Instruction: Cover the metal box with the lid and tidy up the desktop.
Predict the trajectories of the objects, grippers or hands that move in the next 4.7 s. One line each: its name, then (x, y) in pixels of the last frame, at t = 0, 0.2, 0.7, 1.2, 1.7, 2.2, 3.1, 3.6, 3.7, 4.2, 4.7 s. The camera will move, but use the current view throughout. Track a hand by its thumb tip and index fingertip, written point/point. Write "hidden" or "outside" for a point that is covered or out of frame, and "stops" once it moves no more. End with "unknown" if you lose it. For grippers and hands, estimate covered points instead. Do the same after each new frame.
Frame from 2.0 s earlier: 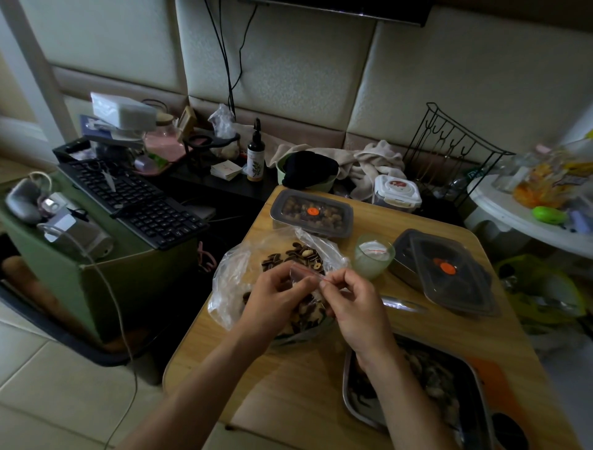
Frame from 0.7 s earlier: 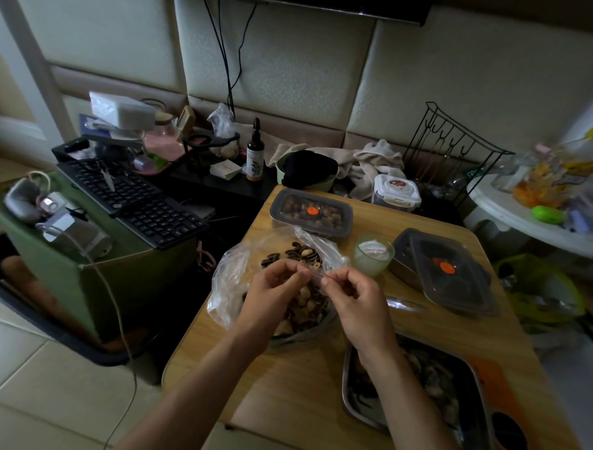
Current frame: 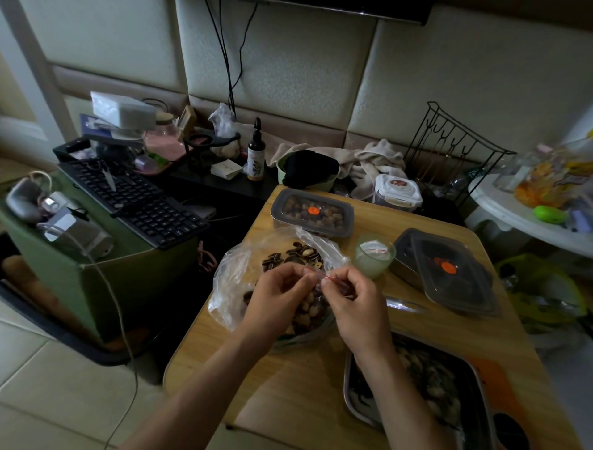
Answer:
small clear pouch packed with nuts: (312, 297) (311, 299) (310, 297) (316, 289) (331, 296) (363, 349) (369, 368) stops
left hand: (316, 275)/(320, 280) (315, 275)/(314, 282) (310, 269)/(314, 281) (313, 273)/(308, 262) (339, 297)/(333, 268) (367, 310)/(364, 334) (358, 322)/(360, 340) (297, 266)/(306, 284) (294, 263)/(305, 283) (293, 264)/(299, 275) (302, 273)/(312, 276)
right hand: (323, 279)/(325, 286) (322, 280)/(322, 286) (319, 276)/(320, 283) (331, 272)/(332, 276) (355, 277)/(338, 277) (372, 352)/(369, 335) (404, 302)/(404, 316) (384, 260)/(372, 249) (391, 254)/(380, 241) (377, 255)/(371, 235) (386, 248)/(390, 253)

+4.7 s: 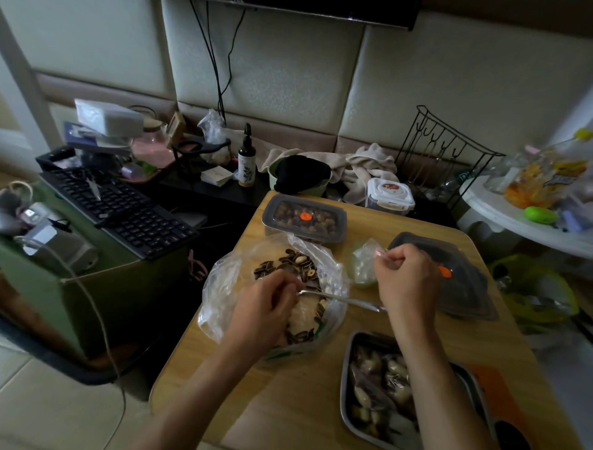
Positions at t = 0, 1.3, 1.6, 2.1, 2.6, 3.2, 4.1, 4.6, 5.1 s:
small clear plastic pouch: (368, 256) (290, 281) (288, 284) (291, 287) (295, 287) (294, 293) (293, 304) (299, 309) (298, 309)
crumpled empty clear pouch: hidden hidden hidden hidden hidden hidden (349, 305) (347, 301) (363, 298)
left hand: (294, 282)/(305, 285) (293, 275)/(286, 283) (281, 277)/(285, 284) (286, 285)/(280, 296) (307, 311)/(294, 269) (302, 306)/(292, 291) (290, 310)/(286, 310) (297, 315)/(291, 315) (295, 312)/(290, 313)
right hand: (380, 253)/(384, 259) (296, 277)/(295, 278) (292, 283)/(289, 287) (294, 283)/(298, 287) (303, 279)/(305, 284) (292, 281)/(288, 291) (363, 302)/(372, 286) (339, 312)/(354, 294) (381, 290)/(381, 301)

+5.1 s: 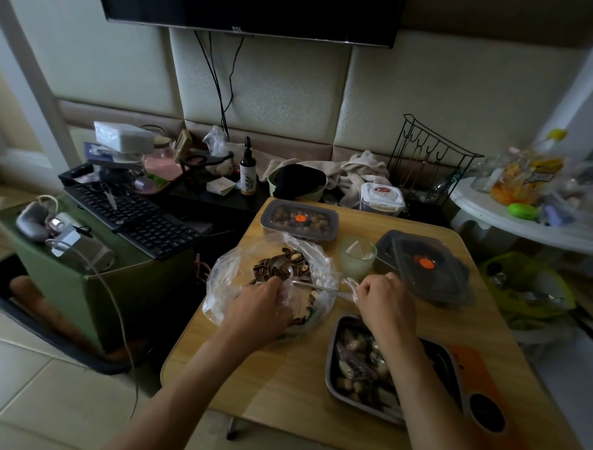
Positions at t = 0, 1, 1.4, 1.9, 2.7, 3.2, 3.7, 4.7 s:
small clear plastic pouch: (290, 296) (284, 294) (259, 274) (233, 273) (220, 277) (211, 275) (275, 294) (276, 298)
long metal spoon: (322, 289) (321, 269) (315, 258) (310, 259) (306, 285) (316, 279) (311, 272) (315, 259)
left hand: (288, 299)/(283, 299) (282, 300)/(275, 302) (254, 272)/(248, 276) (238, 284)/(227, 279) (220, 278)/(217, 305) (210, 285)/(206, 308) (279, 289)/(268, 309) (275, 291)/(268, 306)
right hand: (367, 280)/(368, 290) (351, 264)/(343, 263) (344, 248)/(334, 247) (331, 241)/(326, 247) (346, 257)/(329, 271) (374, 256)/(362, 264) (360, 249)/(349, 258) (334, 242)/(334, 245)

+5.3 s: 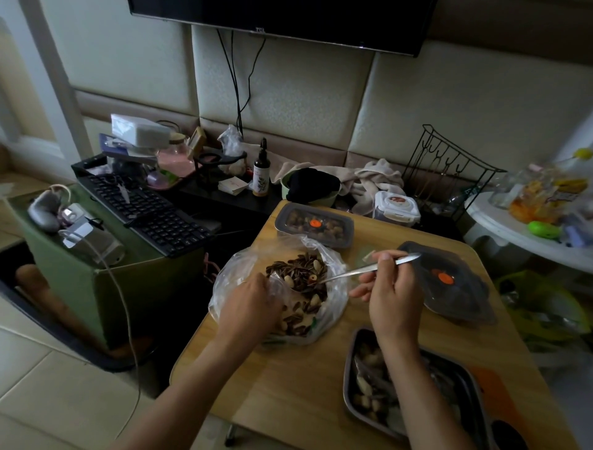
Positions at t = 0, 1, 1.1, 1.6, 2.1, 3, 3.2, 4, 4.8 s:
small clear plastic pouch: (278, 289) (288, 278) (288, 275) (288, 272) (285, 272) (291, 277) (299, 291) (294, 291) (292, 282)
long metal spoon: (354, 272) (350, 254) (347, 251) (343, 245) (342, 244) (356, 258) (341, 269) (352, 272) (362, 263)
left hand: (277, 282)/(270, 290) (304, 282)/(284, 276) (304, 278)/(284, 277) (303, 280)/(284, 271) (303, 275)/(285, 264) (299, 277)/(287, 272) (306, 295)/(297, 286) (300, 293)/(291, 296) (301, 284)/(288, 289)
right hand: (387, 254)/(373, 259) (386, 238)/(368, 240) (381, 241)/(364, 241) (377, 240)/(359, 236) (372, 240)/(353, 236) (400, 235)/(387, 243) (382, 248)/(369, 257) (383, 249)/(381, 253) (408, 248)/(388, 252)

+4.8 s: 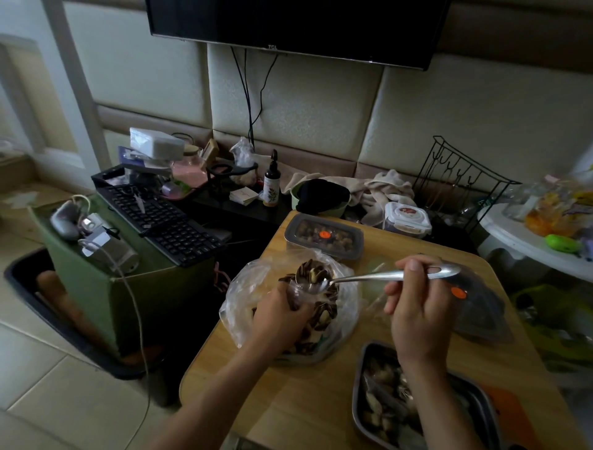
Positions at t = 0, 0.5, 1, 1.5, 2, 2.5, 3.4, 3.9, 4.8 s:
small clear plastic pouch: (301, 294) (298, 285) (296, 287) (290, 302) (288, 310) (285, 310) (291, 293) (290, 306) (287, 304)
long metal spoon: (371, 276) (349, 274) (350, 274) (362, 299) (371, 313) (365, 313) (333, 289) (346, 298) (346, 288)
left hand: (309, 296)/(297, 301) (311, 285)/(297, 288) (314, 283)/(299, 280) (298, 305)/(291, 305) (290, 314)/(286, 322) (292, 315)/(283, 317) (308, 291)/(290, 290) (299, 315)/(288, 313) (297, 313)/(286, 312)
right hand: (417, 262)/(398, 266) (385, 281)/(364, 274) (391, 275)/(368, 272) (412, 271)/(400, 280) (422, 285)/(411, 294) (389, 294)/(384, 296) (367, 292)/(349, 288) (397, 273)/(383, 282) (400, 273)/(384, 282)

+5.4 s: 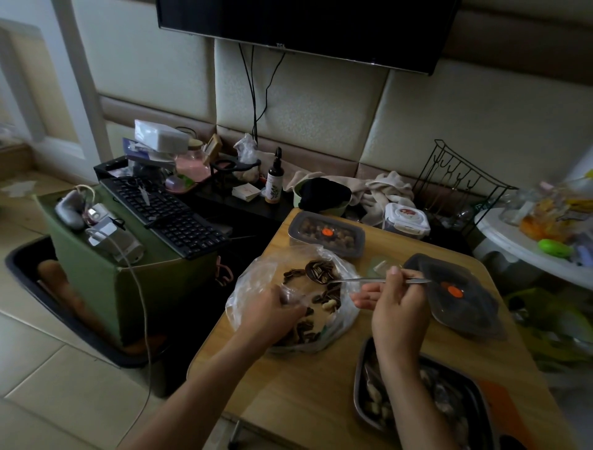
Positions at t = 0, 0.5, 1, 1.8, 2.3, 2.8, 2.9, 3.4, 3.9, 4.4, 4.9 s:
small clear plastic pouch: (292, 296) (297, 286) (297, 286) (307, 288) (312, 291) (308, 291) (307, 290) (303, 289) (307, 297) (293, 295) (289, 292)
long metal spoon: (361, 280) (357, 280) (364, 280) (343, 300) (402, 325) (402, 325) (402, 325) (402, 325) (366, 312) (354, 290) (365, 280)
left hand: (303, 301)/(289, 303) (310, 286)/(297, 285) (309, 286)/(296, 284) (319, 296)/(304, 282) (322, 301)/(310, 283) (324, 305)/(314, 288) (324, 306)/(314, 287) (310, 292)/(313, 284) (319, 302)/(316, 292) (304, 299)/(300, 291) (300, 291)/(288, 295)
right hand: (396, 267)/(382, 274) (389, 275)/(374, 278) (402, 272)/(384, 276) (360, 296)/(345, 310) (333, 299)/(314, 277) (319, 295)/(318, 300) (319, 290)/(317, 294) (362, 288)/(357, 296) (408, 328)/(410, 324) (379, 278)/(372, 276) (405, 271)/(381, 274)

